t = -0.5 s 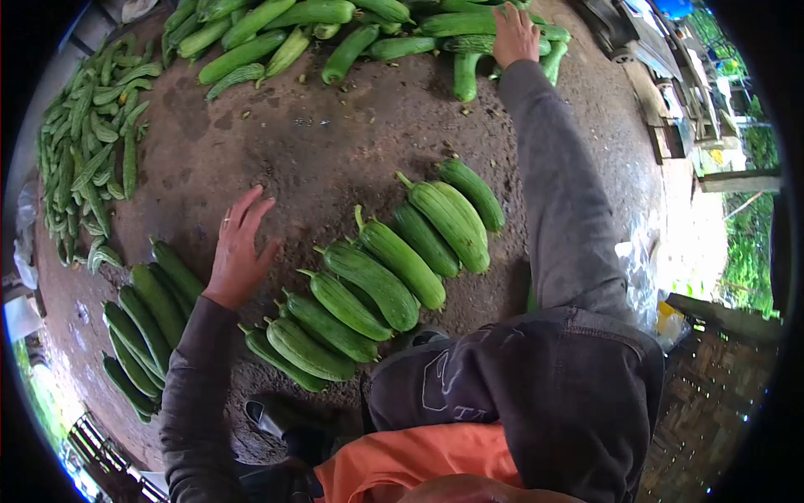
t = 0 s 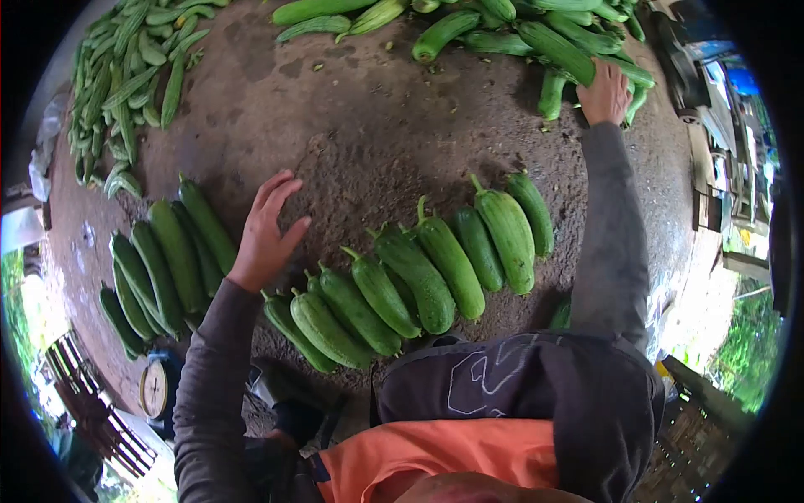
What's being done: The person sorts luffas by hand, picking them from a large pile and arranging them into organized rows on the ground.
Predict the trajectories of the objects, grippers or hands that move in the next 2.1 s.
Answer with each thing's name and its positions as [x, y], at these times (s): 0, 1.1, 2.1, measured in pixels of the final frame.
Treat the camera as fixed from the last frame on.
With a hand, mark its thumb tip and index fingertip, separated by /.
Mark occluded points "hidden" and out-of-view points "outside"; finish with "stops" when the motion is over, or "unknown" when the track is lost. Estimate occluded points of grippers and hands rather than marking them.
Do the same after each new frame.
large green luffa: [557, 52] [225, 213] [96, 277]
left hand: [303, 222]/[298, 183] [174, 267]/[172, 259] [112, 290]/[106, 279]
right hand: [586, 82]/[595, 58] [224, 228]/[237, 223] [206, 232]/[193, 201]

